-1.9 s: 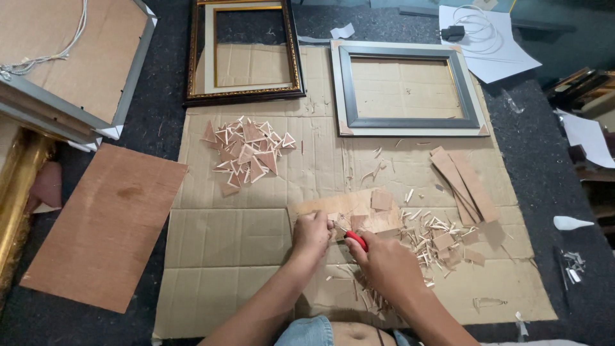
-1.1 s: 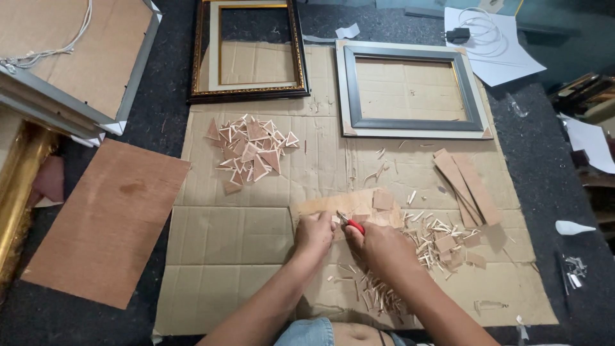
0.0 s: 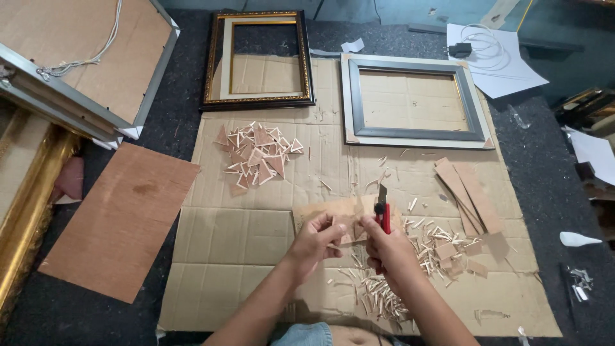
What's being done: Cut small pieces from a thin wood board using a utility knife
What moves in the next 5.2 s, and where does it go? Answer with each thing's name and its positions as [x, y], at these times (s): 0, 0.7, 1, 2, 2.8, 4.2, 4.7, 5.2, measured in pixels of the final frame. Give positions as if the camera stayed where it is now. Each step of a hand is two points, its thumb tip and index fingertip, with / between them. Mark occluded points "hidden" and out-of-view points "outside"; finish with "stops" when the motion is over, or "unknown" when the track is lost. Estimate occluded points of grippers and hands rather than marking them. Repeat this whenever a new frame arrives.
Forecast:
red utility knife: [383, 210] [349, 225] [355, 238] [349, 231] [362, 242] [357, 249] [370, 226] [378, 227]
small wood triangle: [349, 240] [336, 222] [335, 222] [335, 222] [332, 221] hidden hidden hidden
left hand: [346, 229]/[342, 230] [327, 215]/[334, 227] [325, 218]/[333, 227] [326, 217]/[332, 226] [325, 216]/[332, 223] [237, 197]/[251, 207] [278, 235]/[291, 241] [338, 224]/[341, 232]
right hand: [361, 220]/[368, 235] [354, 229]/[351, 230] [351, 240]/[354, 243] [345, 234]/[351, 242] [356, 242]/[372, 270] [345, 257]/[357, 243] [361, 233]/[365, 221] [368, 237]/[368, 236]

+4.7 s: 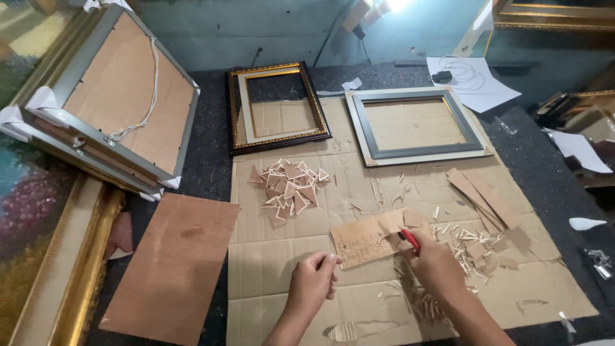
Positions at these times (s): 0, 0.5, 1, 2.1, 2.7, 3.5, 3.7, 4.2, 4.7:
red utility knife: [409, 238] [415, 238] [417, 244] [401, 254] [393, 243] [420, 227] [420, 230] [406, 228] [398, 247]
small wood triangle: [394, 239] [388, 238] [377, 239] [372, 242] [372, 241] [383, 240] [378, 233] [382, 234] [372, 242]
left hand: [331, 258]/[343, 263] [383, 240]/[386, 247] [377, 245]/[381, 251] [368, 244]/[372, 251] [369, 243]/[371, 250] [397, 243]/[389, 245] [385, 238]/[383, 237] [385, 228]/[391, 246] [363, 234]/[377, 245]
right hand: [404, 245]/[403, 234] [408, 249]/[407, 248] [409, 246]/[407, 238] [399, 256]/[402, 260] [389, 241]/[397, 254] [404, 238]/[416, 253] [409, 246]/[406, 244] [392, 238]/[403, 258] [399, 250]/[396, 257]

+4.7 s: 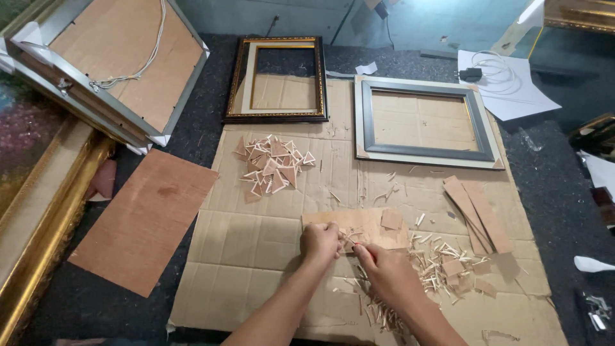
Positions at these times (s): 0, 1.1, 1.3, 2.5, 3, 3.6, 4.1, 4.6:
red utility knife: [358, 245] [356, 238] [357, 237] [370, 252] [383, 256] [371, 259] [411, 219] [409, 217]
small wood triangle: [342, 235] [343, 232] [344, 234] [343, 232] [316, 252] hidden hidden hidden
left hand: [332, 225]/[343, 239] [333, 230]/[342, 239] [333, 229]/[343, 238] [333, 226]/[342, 236] [320, 257]/[316, 265] [269, 207]/[278, 201] [331, 234]/[329, 243] [387, 257]/[361, 218]
right hand: [357, 247]/[356, 255] [352, 237]/[364, 256] [356, 240]/[357, 257] [362, 249]/[378, 284] [388, 262]/[389, 291] [374, 260]/[375, 294] [395, 233]/[406, 213] [392, 229]/[404, 233]

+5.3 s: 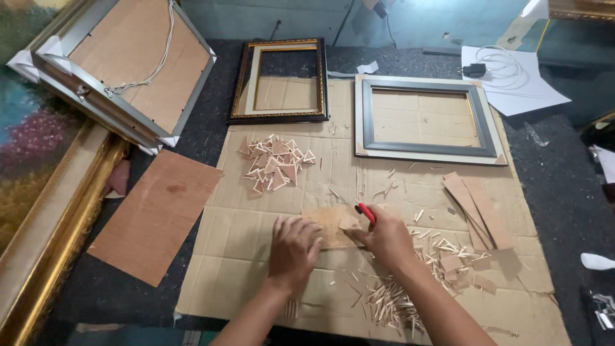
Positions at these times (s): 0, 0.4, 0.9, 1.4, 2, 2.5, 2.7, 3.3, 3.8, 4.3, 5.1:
red utility knife: [367, 213] [377, 222] [387, 227] [385, 217] [380, 199] [345, 220] [343, 221] [343, 220] [353, 252] [355, 257] [360, 224]
small plywood cutting board: [342, 227] [342, 227] [349, 236] [352, 236] [349, 223] [356, 222] stops
small wood square: [350, 222] hidden hidden hidden hidden [331, 213] [329, 213] [334, 212] [339, 222] [342, 217] [343, 217]
left hand: [320, 239]/[321, 228] [345, 223]/[351, 217] [345, 230]/[346, 229] [361, 251]/[364, 249] [337, 225]/[341, 217] [336, 222]/[329, 226] [338, 222]/[330, 224] [337, 222]/[330, 221] [334, 228]/[333, 224] [338, 214]/[337, 205] [337, 223]/[332, 221]
right hand: [346, 232]/[360, 216] [364, 224]/[371, 233] [379, 230]/[377, 237] [374, 225]/[371, 229] [373, 202]/[367, 210] [338, 228]/[349, 238] [338, 227]/[350, 237] [337, 223]/[347, 240] [350, 258]/[356, 271] [351, 264]/[360, 275] [354, 231]/[358, 245]

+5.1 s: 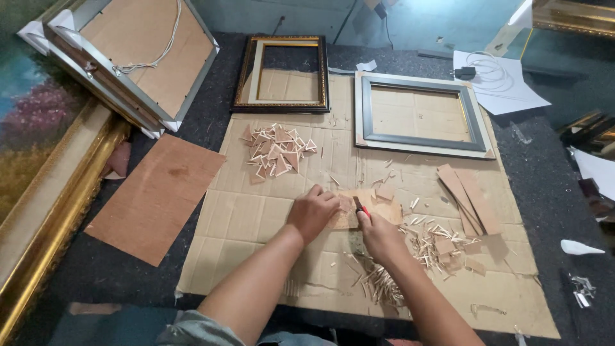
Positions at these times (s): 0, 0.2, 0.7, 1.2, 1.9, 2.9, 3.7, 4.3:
red utility knife: [362, 209] [350, 202] [347, 198] [350, 213] [358, 232] [369, 205] [377, 201] [357, 216]
small wood square: [345, 204] [340, 199] [339, 198] [344, 201] [344, 205] [356, 214] [352, 197] [339, 210]
left hand: [338, 209]/[334, 207] [342, 206]/[334, 206] [341, 206]/[335, 204] [342, 206]/[335, 205] [337, 210]/[335, 206] [354, 208]/[350, 218] [336, 187]/[349, 204] [333, 205]/[337, 211]
right hand: [357, 214]/[359, 229] [345, 208]/[351, 218] [344, 200]/[351, 214] [348, 216]/[354, 232] [358, 236]/[363, 252] [356, 216]/[366, 227] [360, 202]/[367, 221] [351, 215]/[356, 229]

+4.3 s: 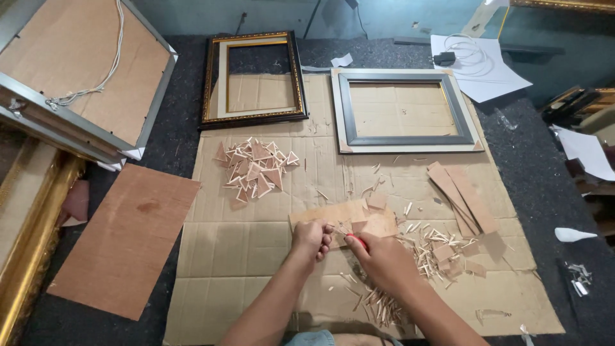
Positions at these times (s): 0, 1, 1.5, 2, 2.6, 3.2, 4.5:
red utility knife: [354, 238] [349, 239] [350, 236] [349, 238] [344, 233] [362, 223] [348, 243]
right hand: [347, 240]/[353, 251] [342, 243]/[361, 254] [344, 238]/[358, 253] [341, 240]/[359, 253] [338, 231]/[355, 251] [347, 226]/[359, 251] [343, 247]/[361, 254]

